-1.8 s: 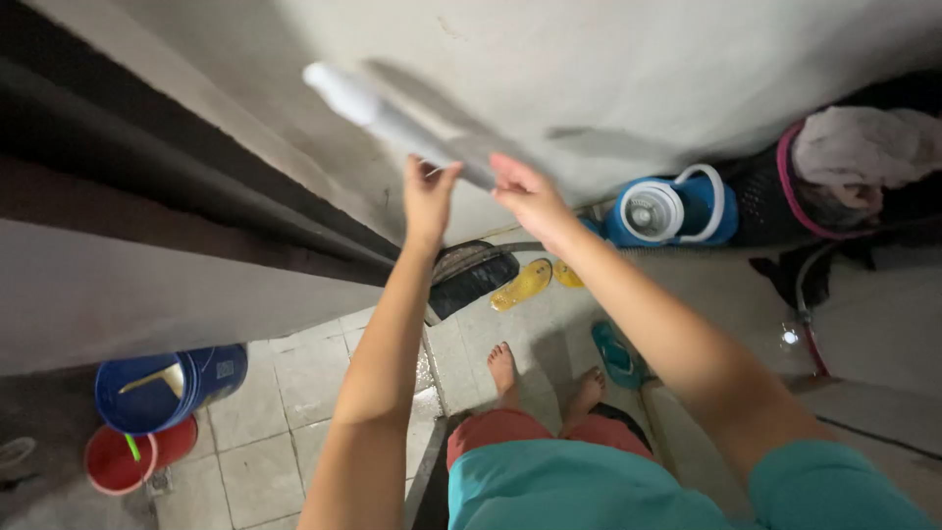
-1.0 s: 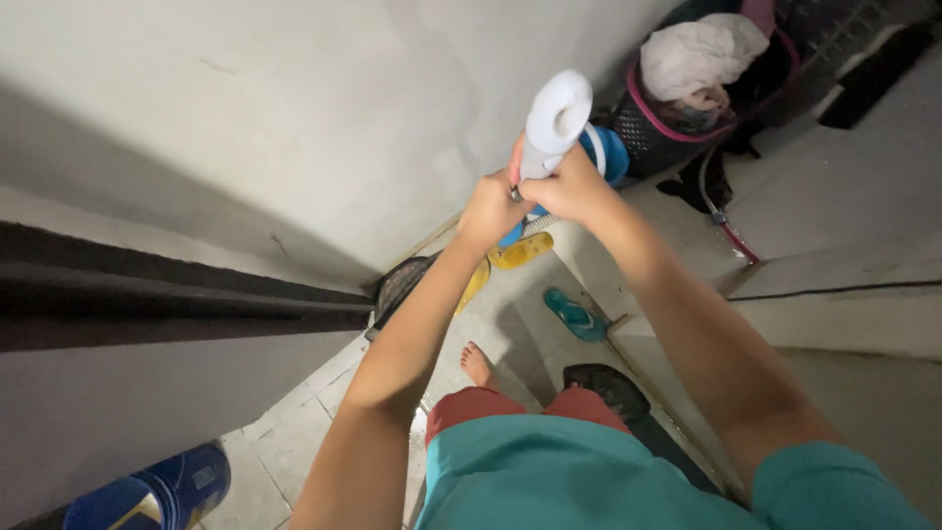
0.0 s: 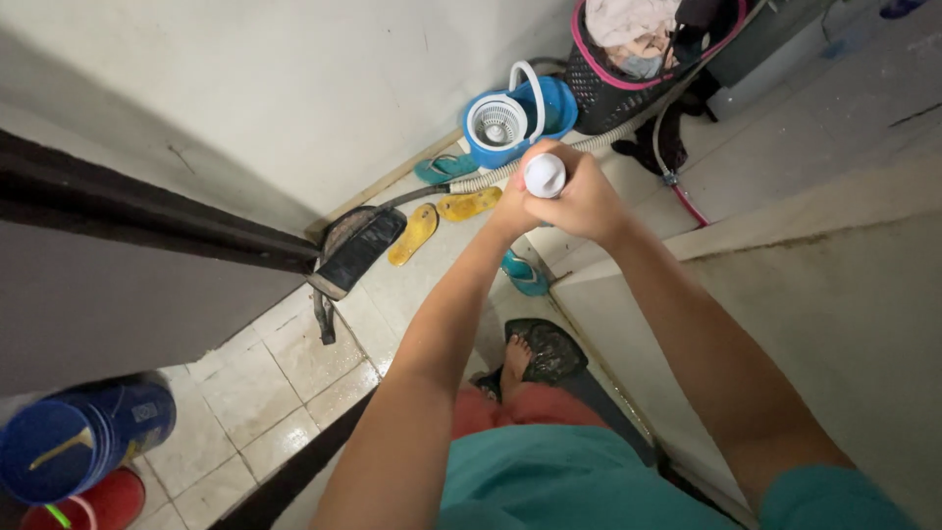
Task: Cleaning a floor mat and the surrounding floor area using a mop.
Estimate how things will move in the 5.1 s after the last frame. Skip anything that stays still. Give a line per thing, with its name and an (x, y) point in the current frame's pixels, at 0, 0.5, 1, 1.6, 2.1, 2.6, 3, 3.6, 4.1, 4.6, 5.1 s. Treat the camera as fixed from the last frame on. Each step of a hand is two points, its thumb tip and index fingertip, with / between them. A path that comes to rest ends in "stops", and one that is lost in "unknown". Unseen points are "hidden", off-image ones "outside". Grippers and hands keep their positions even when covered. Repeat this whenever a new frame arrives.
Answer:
spin mop with white handle and blue head: (543, 177) (511, 166) (405, 182) (414, 176) (500, 118) (575, 114) (530, 155) (546, 150) (590, 127) (580, 124) (602, 108)
left hand: (567, 197)/(561, 168) (527, 191)/(526, 184) (438, 194)/(436, 179) (447, 187)/(435, 168) (525, 123)/(505, 113) (588, 150)/(591, 120) (542, 176)/(550, 163) (569, 143)/(581, 152) (588, 150)/(599, 154) (572, 153)/(598, 143) (593, 159)/(609, 147)
right hand: (526, 194)/(526, 178) (491, 178)/(484, 166) (368, 165)/(360, 155) (377, 143)/(378, 129) (484, 78)/(488, 74) (548, 106)/(559, 94) (492, 130)/(502, 119) (520, 117)/(538, 102) (532, 122)/(556, 100) (525, 114)/(543, 97) (537, 85)/(562, 71)

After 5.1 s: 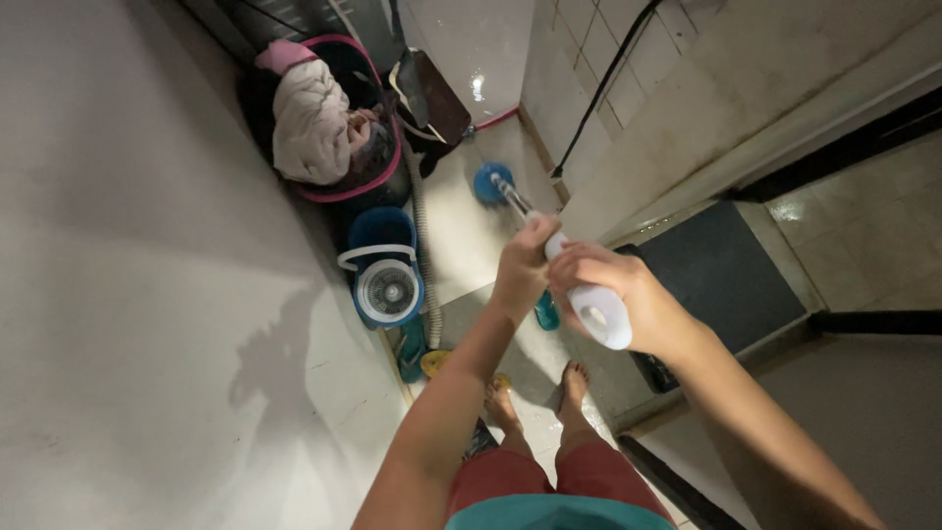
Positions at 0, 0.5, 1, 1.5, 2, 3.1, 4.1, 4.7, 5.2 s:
spin mop with white handle and blue head: (553, 243) (553, 200) (595, 231) (579, 208) (565, 177) (571, 240) (581, 307) (657, 514) outside
left hand: (570, 250)/(559, 231) (554, 194)/(552, 195) (581, 224)/(575, 219) (568, 204)/(582, 172) (562, 213)/(549, 195) (572, 229)/(554, 210) (585, 279)/(550, 272) (640, 439)/(589, 450) outside
right hand: (558, 321)/(561, 297) (547, 220)/(562, 192) (576, 233)/(581, 229) (561, 211)/(567, 205) (550, 189)/(556, 181) (577, 235)/(582, 227) (613, 353)/(616, 338) outside outside

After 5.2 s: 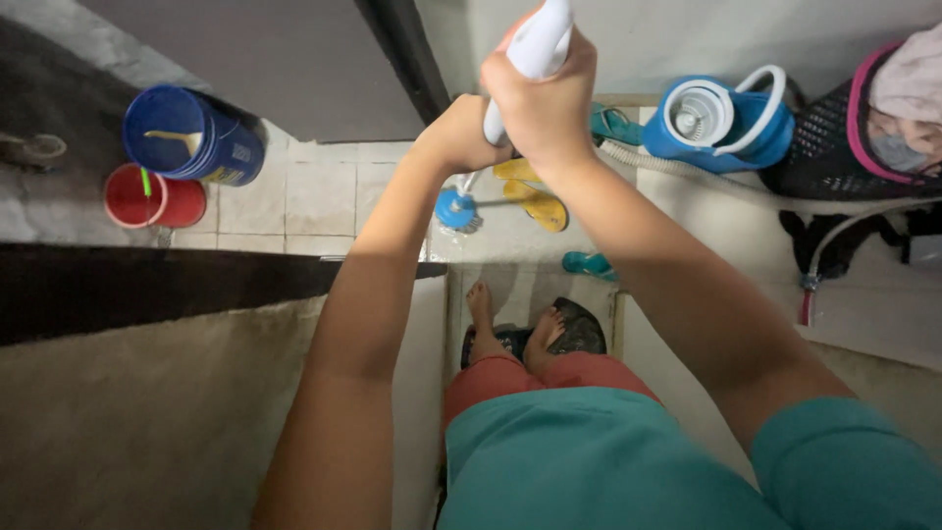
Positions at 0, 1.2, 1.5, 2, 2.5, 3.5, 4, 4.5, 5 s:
spin mop with white handle and blue head: (496, 124) (637, 91) (593, 74) (554, 85) (595, 86) (656, 39) outside outside outside
left hand: (512, 151)/(513, 136) (695, 129)/(710, 81) (638, 131)/(658, 79) (604, 139)/(609, 101) (637, 108)/(620, 64) outside outside outside outside
right hand: (496, 60)/(508, 51) (657, 66)/(678, 69) (608, 57)/(627, 57) (547, 87)/(565, 83) (618, 26)/outside outside outside outside outside

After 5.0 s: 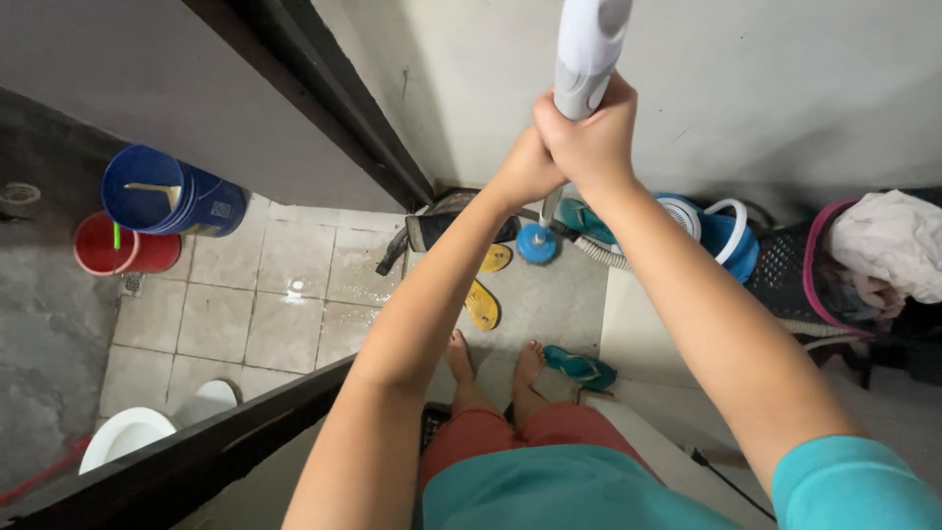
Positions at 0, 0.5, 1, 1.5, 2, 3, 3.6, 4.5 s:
spin mop with white handle and blue head: (574, 106) (538, 151) (555, 104) (464, 84) (530, 216) stops
black boot: (442, 227) (442, 227) (442, 227) (442, 227) (442, 227) (479, 232) (483, 230) (332, 224)
corrugated drain hose: (586, 246) (586, 246) (586, 246) (586, 246) (586, 246) (586, 246) (528, 220) (483, 227)
left hand: (589, 162)/(591, 132) (544, 168)/(537, 111) (534, 159)/(523, 114) (423, 110)/(391, 73) (400, 173)/(390, 161) (426, 246)/(419, 232) (416, 248)/(407, 237) (348, 271)/(338, 269)
right hand: (546, 93)/(557, 99) (481, 144)/(487, 145) (498, 78)/(504, 79) (418, 65)/(434, 31) (415, 147)/(414, 134) (447, 252)/(442, 223) (449, 245)/(446, 232) (339, 233)/(330, 221)

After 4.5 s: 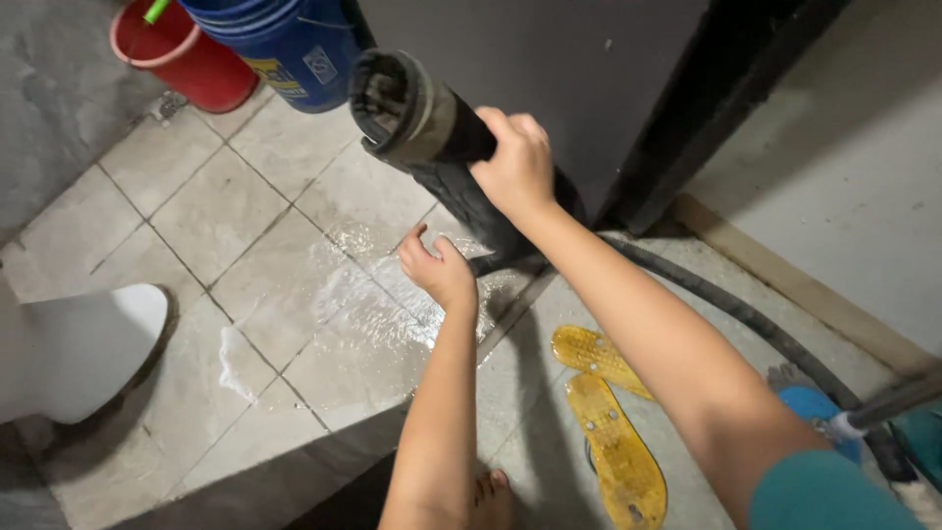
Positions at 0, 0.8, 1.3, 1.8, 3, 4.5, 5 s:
black boot: (459, 155) (449, 210) stops
yellow flip-flop: (618, 449) (618, 449) (618, 449) (618, 449) (616, 457) (713, 305) (776, 239)
yellow flip-flop: (598, 358) (598, 358) (606, 373) (625, 348) (622, 275) (687, 217) (701, 193)
corrugated drain hose: (751, 321) (767, 335) (810, 373) stops
left hand: (438, 241)/(423, 226) (540, 255)/(539, 232) (611, 325)/(624, 309) (636, 305)/(640, 290) (623, 294)/(618, 285) (664, 236)/(659, 228) (681, 210)/(678, 203)
right hand: (477, 153)/(478, 113) (555, 240)/(561, 215) (653, 360)/(645, 335) (694, 341)/(686, 331) (581, 449)/(613, 386) (739, 312)/(744, 312) (807, 218)/(809, 219)

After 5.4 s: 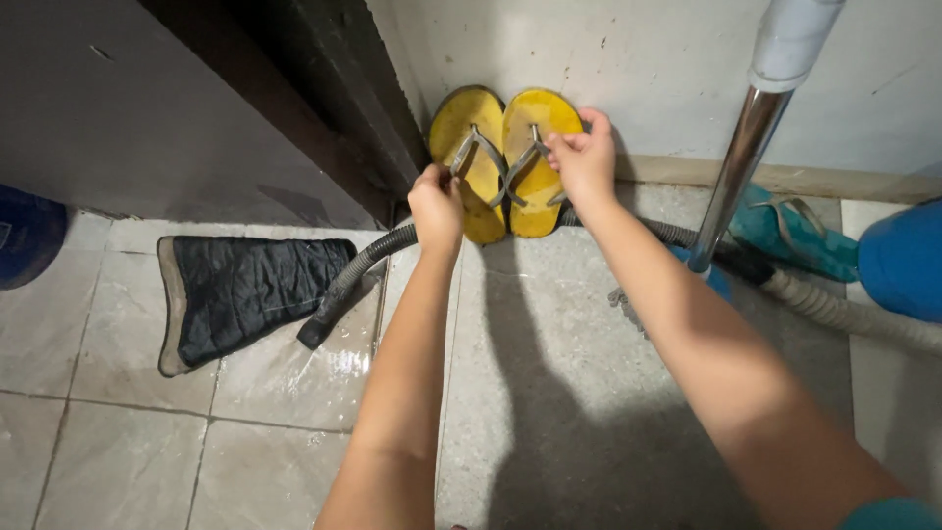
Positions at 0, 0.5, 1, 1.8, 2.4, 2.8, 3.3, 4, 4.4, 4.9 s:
yellow flip-flop: (539, 159) (536, 130) (534, 127) (546, 140) stops
yellow flip-flop: (469, 159) (467, 128) (459, 128) (474, 147) stops
teal flip-flop: (795, 236) (795, 236) (795, 236) (795, 236) (795, 236) (795, 236) (781, 231) (730, 132) (650, 149) (635, 157)
left hand: (453, 178)/(448, 170) (450, 156)/(444, 140) (452, 164)/(433, 150) (648, 224)/(638, 208) (790, 302)/(807, 275) (773, 290)/(782, 254) (775, 309)/(789, 291) (649, 197)/(630, 198) (629, 184)/(621, 144) (609, 169)/(603, 145)
right hand: (555, 128)/(574, 115) (568, 107)/(580, 98) (566, 112)/(582, 106) (669, 237)/(696, 211) (841, 272)/(855, 255) (812, 296)/(817, 279) (748, 229)/(760, 229) (721, 131)/(725, 152) (650, 166)/(631, 169) (695, 154)/(675, 162)

